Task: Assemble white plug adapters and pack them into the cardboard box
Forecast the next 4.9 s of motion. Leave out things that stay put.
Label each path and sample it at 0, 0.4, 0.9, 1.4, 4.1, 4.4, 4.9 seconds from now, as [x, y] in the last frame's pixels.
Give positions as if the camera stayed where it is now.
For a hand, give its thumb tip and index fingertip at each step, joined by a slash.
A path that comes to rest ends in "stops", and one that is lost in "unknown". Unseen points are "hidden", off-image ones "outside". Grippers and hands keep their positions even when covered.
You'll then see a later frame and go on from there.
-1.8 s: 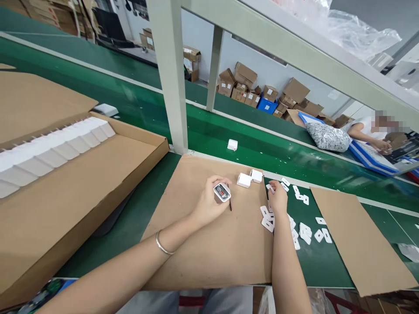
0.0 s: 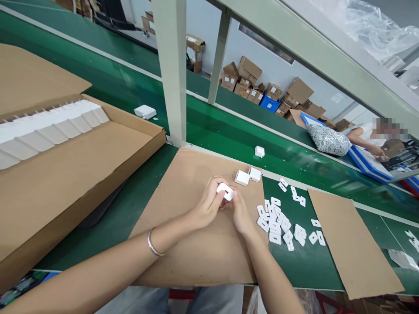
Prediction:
white plug adapter: [145, 112] [145, 112] [145, 112] [145, 112] [145, 112] [145, 112] [252, 156]
white slotted cover plate: hidden hidden hidden hidden [269, 188] [241, 198] [236, 200]
left hand: [223, 189]/[227, 186] [230, 187]/[235, 186] [231, 189]/[234, 189] [229, 186]/[232, 190] [52, 174]/[32, 173] [208, 168]/[205, 160] [243, 156]/[241, 146]
right hand: [234, 189]/[223, 190] [237, 189]/[231, 191] [237, 187]/[230, 193] [246, 187]/[229, 185] [265, 189]/[271, 183] [235, 206]/[243, 192] [235, 204]/[239, 197]

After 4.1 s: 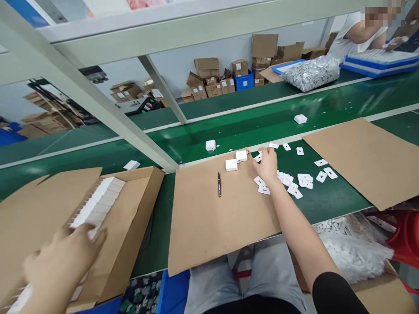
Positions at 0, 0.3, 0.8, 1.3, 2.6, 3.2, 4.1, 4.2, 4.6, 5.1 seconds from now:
white plug adapter: [211, 146] [211, 146] [227, 141] [222, 171] [212, 173] [216, 174] stops
white slotted cover plate: [259, 157] [238, 179] [235, 182] [240, 163] [228, 169] [221, 175] stops
left hand: [104, 226]/[98, 230] [197, 171]/[194, 167] [229, 145]/[223, 138] [229, 176]/[217, 168] [221, 184]/[217, 172] [218, 176]/[220, 171] [215, 173]/[223, 169] [216, 173]/[222, 170] [216, 172]/[223, 171] [220, 174]/[223, 170]
right hand: [255, 159]/[258, 152] [235, 187]/[238, 173] [235, 185]/[237, 179] [237, 165]/[239, 161] [224, 171]/[226, 167] [220, 179]/[218, 173] [220, 173]/[224, 172] stops

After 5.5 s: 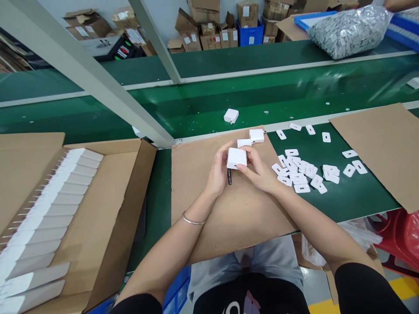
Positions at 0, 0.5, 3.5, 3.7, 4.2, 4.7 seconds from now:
white plug adapter: [236, 158] [238, 169] hidden hidden hidden hidden
white plug adapter: [137, 132] [137, 132] [137, 132] [137, 132] [137, 132] [253, 115]
white slotted cover plate: hidden hidden [270, 139] [269, 141] [255, 145] hidden
left hand: [221, 152]/[235, 148] [237, 159]/[243, 151] unknown
right hand: [237, 165]/[238, 153] [267, 140]/[268, 126] [268, 141]/[268, 134] [267, 145]/[266, 137] [256, 149]/[252, 138] [265, 144]/[263, 134]

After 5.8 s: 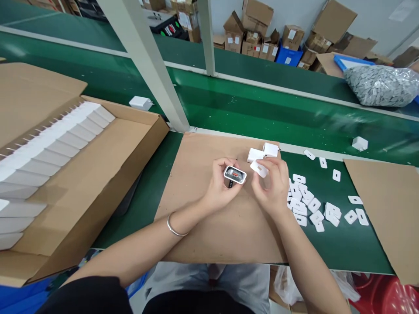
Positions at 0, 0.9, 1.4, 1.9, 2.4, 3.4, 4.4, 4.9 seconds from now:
white plug adapter: [234, 175] [240, 174] [239, 175] [245, 174] [246, 176] [241, 173] [56, 184] [43, 189]
white slotted cover plate: [259, 168] [241, 174] [238, 175] [243, 177] [244, 178] hidden hidden hidden
left hand: [245, 180]/[232, 169] [241, 182]/[243, 170] [232, 174]/[240, 169] [239, 173]/[248, 168] [238, 172]/[248, 172] [231, 157]/[249, 160] [44, 186]/[36, 182] unknown
right hand: [258, 174]/[256, 163] [243, 180]/[236, 176] [248, 170]/[241, 174] [248, 172]/[252, 175] [245, 173]/[253, 184] [236, 183]/[242, 166] [279, 163]/[282, 159] [307, 186]/[319, 178]

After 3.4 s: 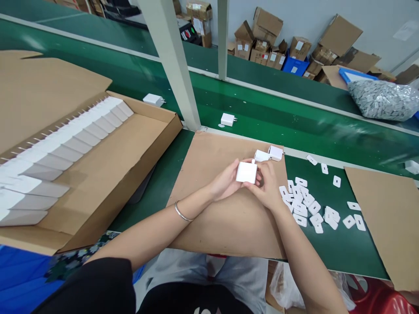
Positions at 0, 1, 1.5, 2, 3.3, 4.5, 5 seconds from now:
white plug adapter: [246, 173] [77, 169] [68, 172] [54, 177] stops
white plug adapter: [262, 156] [262, 156] [262, 156] [262, 156] [237, 161] hidden [234, 169]
white slotted cover plate: hidden hidden hidden hidden [308, 205] [252, 162] [237, 170]
left hand: [241, 156]/[257, 160] [75, 169]/[66, 166] unknown
right hand: [244, 181]/[250, 166] [283, 166]/[286, 162] [309, 189]/[321, 183] [301, 202]/[305, 191] [303, 202]/[303, 195] [248, 170]/[255, 154] [236, 179]/[239, 162]

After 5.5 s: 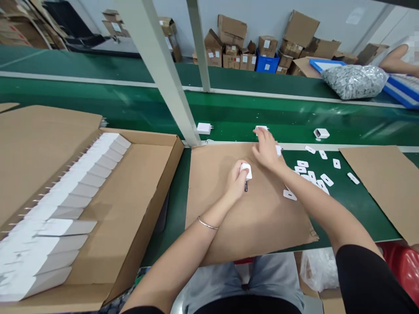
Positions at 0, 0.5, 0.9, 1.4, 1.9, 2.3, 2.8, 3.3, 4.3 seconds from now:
white plug adapter: [245, 171] [238, 167] [242, 168] [261, 173] [264, 174] [263, 176] [263, 175] [262, 174] [258, 173]
white plug adapter: [261, 130] [249, 143] [252, 155] stops
white slotted cover plate: [246, 170] [242, 167] [244, 167] [253, 172] [253, 176] [254, 176] [254, 176] [253, 175] hidden
left hand: [245, 170]/[248, 169] [242, 168]/[244, 163] [245, 168]/[244, 161] [254, 174]/[253, 166] [246, 167]/[253, 168] [250, 171]/[254, 170] [251, 172]/[256, 169] [251, 169]/[255, 171] [239, 160]/[257, 164]
right hand: [256, 144]/[253, 132] [253, 145]/[248, 136] [250, 162]/[238, 169] [256, 171]/[254, 178] [254, 173]/[256, 177] [260, 168]/[259, 179] [260, 168]/[257, 177] [256, 169]/[254, 177] [250, 179]/[250, 166]

